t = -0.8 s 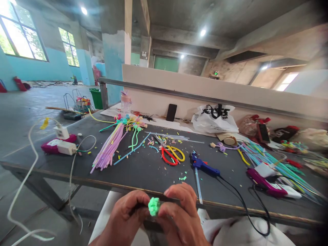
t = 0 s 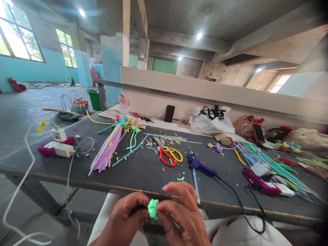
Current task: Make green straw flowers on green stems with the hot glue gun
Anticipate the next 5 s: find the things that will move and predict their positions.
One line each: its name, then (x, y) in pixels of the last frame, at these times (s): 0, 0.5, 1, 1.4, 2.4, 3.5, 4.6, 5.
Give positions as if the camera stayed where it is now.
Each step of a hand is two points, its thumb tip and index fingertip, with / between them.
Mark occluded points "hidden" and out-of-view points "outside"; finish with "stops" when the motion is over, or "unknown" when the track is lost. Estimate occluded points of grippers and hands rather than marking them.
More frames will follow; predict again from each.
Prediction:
green straw flower on green stem: (153, 208) (154, 211) (155, 228) (150, 215) (151, 203) (150, 200) (148, 201) (147, 204)
left hand: (146, 214)/(148, 216) (143, 211)/(148, 214) (144, 223)/(150, 231) (151, 222)/(147, 219) (150, 205)/(144, 222) (143, 203)/(140, 217) (146, 207)/(147, 216) (146, 205)/(142, 218)
right hand: (165, 205)/(160, 211) (165, 208)/(160, 209) (157, 219)/(159, 219) (153, 205)/(156, 219) (163, 207)/(153, 207) (164, 201)/(158, 201) (169, 198)/(164, 201) (163, 204)/(158, 208)

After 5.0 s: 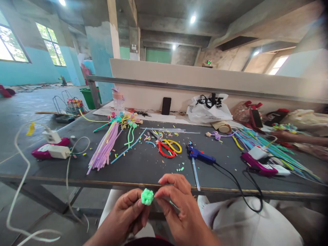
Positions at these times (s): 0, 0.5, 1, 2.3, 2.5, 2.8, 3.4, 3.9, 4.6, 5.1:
left hand: (146, 198)/(144, 210) (144, 194)/(144, 203) (146, 195)/(145, 206) (147, 197)/(146, 209) (147, 199)/(145, 211) (146, 201)/(148, 212) (151, 206)/(147, 216) (147, 207)/(142, 223) (147, 200)/(144, 213) (147, 203)/(143, 217)
right hand: (163, 196)/(158, 200) (162, 206)/(145, 192) (160, 199)/(152, 203) (160, 197)/(153, 203) (161, 197)/(153, 204) (161, 199)/(155, 204) (160, 203)/(157, 206) (159, 203)/(154, 211) (159, 202)/(152, 205) (158, 198)/(154, 209)

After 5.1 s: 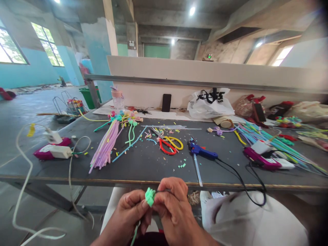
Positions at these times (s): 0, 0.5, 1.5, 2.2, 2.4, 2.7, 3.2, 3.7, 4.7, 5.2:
green straw flower on green stem: (150, 197) (147, 197) (146, 204) (150, 203) (153, 204) (152, 195) (153, 192) (153, 195) (154, 196) (151, 197)
left hand: (149, 200)/(145, 214) (148, 198)/(146, 213) (144, 204)/(143, 224) (148, 204)/(148, 214) (149, 207)/(148, 206) (149, 194)/(146, 204) (151, 192)/(151, 202) (153, 195)/(151, 206) (152, 196)/(149, 209) (149, 196)/(147, 207)
right hand: (160, 195)/(156, 206) (165, 197)/(153, 198) (165, 199)/(156, 199) (159, 201)/(158, 207) (161, 197)/(160, 202) (161, 194)/(160, 197) (165, 191)/(158, 196) (163, 200)/(159, 200) (165, 199)/(158, 199) (159, 198)/(154, 202)

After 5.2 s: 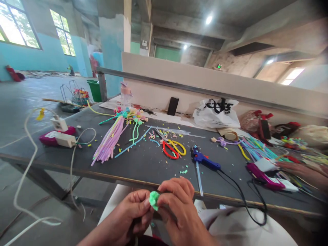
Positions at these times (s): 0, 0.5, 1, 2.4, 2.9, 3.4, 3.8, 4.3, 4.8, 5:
green straw flower on green stem: (154, 200) (152, 203) (151, 203) (155, 194) (153, 198) (153, 201) stops
left hand: (152, 199)/(148, 209) (149, 203)/(144, 210) (148, 202)/(142, 211) (144, 200)/(146, 202) (146, 203)/(147, 208) (146, 204)/(144, 210) (146, 205)/(148, 209) (147, 205)/(147, 213) (148, 206)/(147, 215) (144, 201)/(147, 207)
right hand: (162, 202)/(158, 206) (162, 203)/(159, 206) (162, 204)/(155, 202) (159, 198)/(157, 207) (158, 199)/(155, 214) (159, 202)/(157, 215) stops

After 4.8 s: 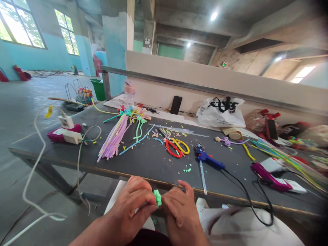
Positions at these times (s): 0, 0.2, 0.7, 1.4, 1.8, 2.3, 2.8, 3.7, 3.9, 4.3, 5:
green straw flower on green stem: (157, 198) (159, 197) (163, 199) (161, 199) (160, 201) (162, 199) (162, 203) (161, 202) (162, 205) (167, 208) (165, 220)
left hand: (154, 202)/(153, 210) (150, 196)/(153, 202) (150, 200)/(156, 200) (153, 200)/(154, 205) (154, 205)/(153, 213) (150, 199)/(152, 204) (157, 209)/(156, 217) (153, 205)/(156, 209) (156, 210)/(159, 219) (148, 201)/(151, 199) (161, 212)/(162, 211)
right hand: (170, 202)/(163, 212) (166, 200)/(164, 213) (163, 206)/(156, 208) (162, 204)/(159, 214) (161, 203)/(161, 215) (162, 205)/(156, 216) (161, 209)/(158, 221) (162, 209)/(158, 220) (165, 210)/(161, 226) (167, 214)/(164, 225) (168, 219)/(167, 230)

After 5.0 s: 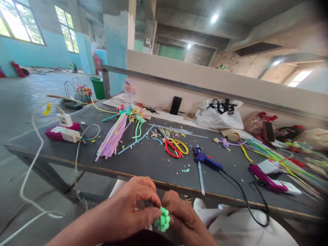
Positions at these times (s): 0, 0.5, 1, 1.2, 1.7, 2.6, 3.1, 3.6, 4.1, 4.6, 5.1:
green straw flower on green stem: (162, 219) (156, 230) (150, 229) (151, 224) (166, 186) (167, 186) (168, 188) (163, 194) (170, 186) (166, 186) (163, 188)
left hand: (159, 212)/(160, 210) (154, 229)/(152, 224) (144, 225)/(144, 225) (147, 219)/(147, 220) (148, 182)/(146, 187) (159, 185)/(159, 189) (161, 190)/(161, 197) (160, 192)/(159, 197) (150, 176)/(149, 183) (162, 196)/(162, 187) (158, 189)/(158, 182)
right hand: (166, 218)/(165, 230) (159, 226)/(160, 241) (156, 228)/(156, 244) (157, 223)/(155, 239) (171, 192)/(169, 201) (170, 191)/(168, 202) (172, 195)/(170, 204) (166, 196)/(165, 209) (172, 194)/(167, 196) (165, 195)/(168, 198) (164, 194)/(164, 205)

